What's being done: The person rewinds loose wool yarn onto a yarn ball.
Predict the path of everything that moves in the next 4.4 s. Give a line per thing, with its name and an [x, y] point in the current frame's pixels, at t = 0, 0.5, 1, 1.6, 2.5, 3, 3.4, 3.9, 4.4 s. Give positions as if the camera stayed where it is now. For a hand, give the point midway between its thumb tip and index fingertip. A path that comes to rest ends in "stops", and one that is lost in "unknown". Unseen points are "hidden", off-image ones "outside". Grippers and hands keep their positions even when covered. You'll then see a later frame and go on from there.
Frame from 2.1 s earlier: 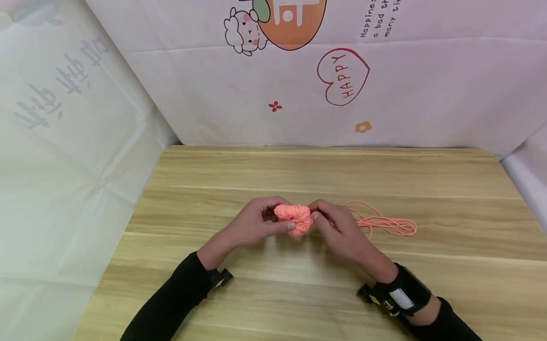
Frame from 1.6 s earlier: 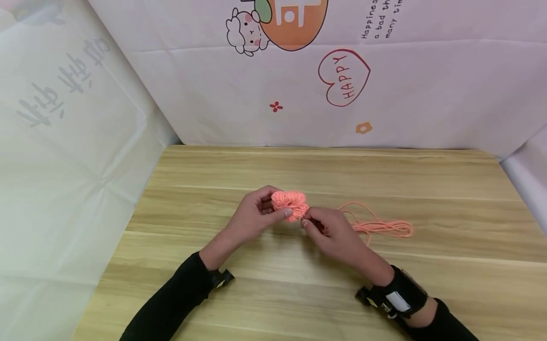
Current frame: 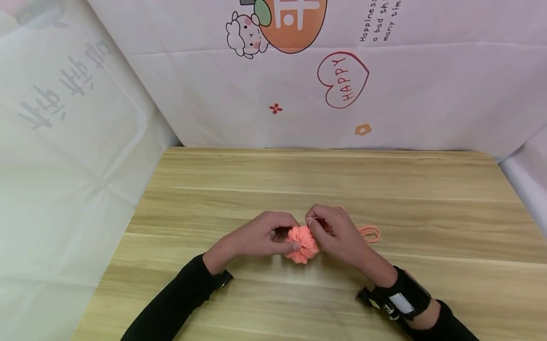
coral pink yarn ball: [303, 243] [303, 234] [294, 212] [290, 205] [297, 232] [302, 246] [300, 232] [290, 207] [290, 213]
left hand: [303, 245] [303, 235] [294, 213] [291, 207] [299, 233] [303, 245] [299, 232] [290, 210] [291, 217]

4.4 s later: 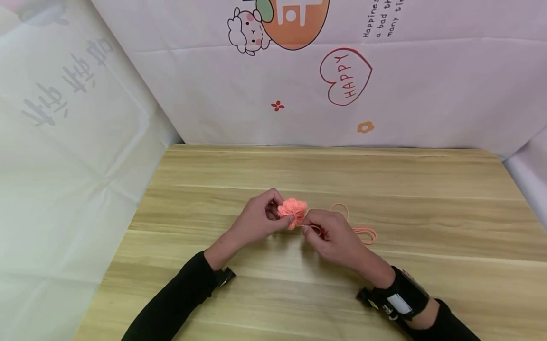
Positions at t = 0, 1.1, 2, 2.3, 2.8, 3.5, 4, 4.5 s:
coral pink yarn ball: [292, 211] [299, 237] [298, 216] [294, 206] [291, 206] [296, 234] [300, 242] [300, 239]
left hand: [293, 215] [301, 236] [298, 217] [294, 207] [291, 207] [297, 233] [300, 241] [297, 238]

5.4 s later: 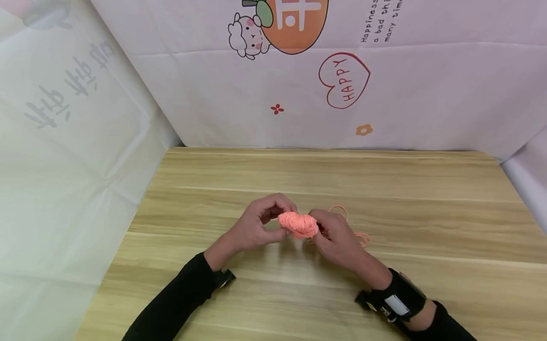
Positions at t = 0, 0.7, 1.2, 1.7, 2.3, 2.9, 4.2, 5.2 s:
coral pink yarn ball: [298, 224] [291, 205] [293, 217] [296, 234] [300, 245] [300, 227] [298, 234] [300, 240]
loose coral pink yarn strand: [360, 238] [358, 239] [360, 239] [362, 241] [349, 228] [336, 216] [328, 232] [329, 230]
left hand: [295, 225] [289, 212] [293, 219] [295, 234] [300, 241] [297, 224] [297, 234] [300, 238]

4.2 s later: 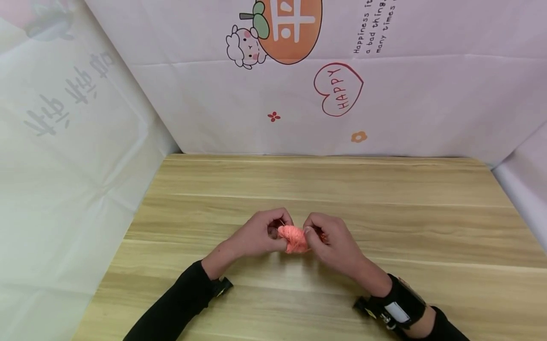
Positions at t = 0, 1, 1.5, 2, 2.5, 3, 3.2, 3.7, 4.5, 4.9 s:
coral pink yarn ball: [294, 239] [297, 245] [295, 232] [288, 210] [292, 216] [295, 233] [297, 238] [301, 246] [294, 219] [292, 214]
loose coral pink yarn strand: [323, 236] [325, 234] [333, 221] [321, 239] [317, 242] [318, 251] [321, 252] [334, 262] [315, 251] [314, 252]
left hand: [293, 238] [296, 243] [293, 235] [287, 218] [293, 219] [299, 232] [301, 238] [303, 245] [298, 221] [299, 215]

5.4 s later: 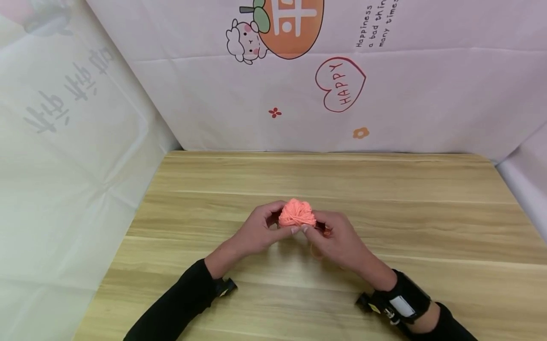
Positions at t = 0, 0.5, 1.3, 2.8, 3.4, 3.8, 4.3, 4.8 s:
coral pink yarn ball: [297, 214] [295, 215] [289, 228] [288, 206] [290, 221] [294, 234] [297, 237] [296, 230]
left hand: [304, 219] [301, 217] [294, 234] [290, 210] [294, 223] [296, 234] [299, 237] [299, 231]

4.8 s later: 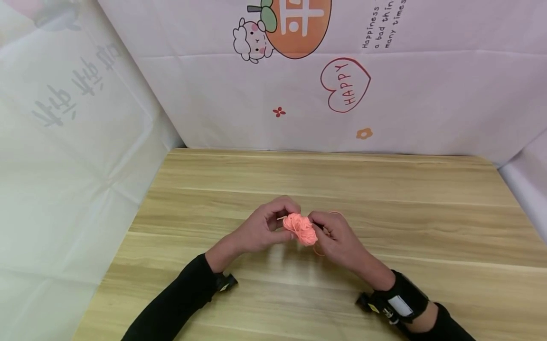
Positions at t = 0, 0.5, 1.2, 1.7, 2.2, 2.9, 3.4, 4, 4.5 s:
coral pink yarn ball: [300, 228] [297, 218] [290, 205] [295, 225] [294, 238] [297, 231] [290, 203] [296, 219] [297, 237]
loose coral pink yarn strand: [320, 248] [336, 219] [330, 227] [324, 232] [311, 244] [308, 242] [305, 240] [305, 240] [311, 250]
left hand: [303, 229] [302, 220] [292, 210] [297, 226] [296, 236] [300, 230] [293, 207] [298, 221] [299, 235]

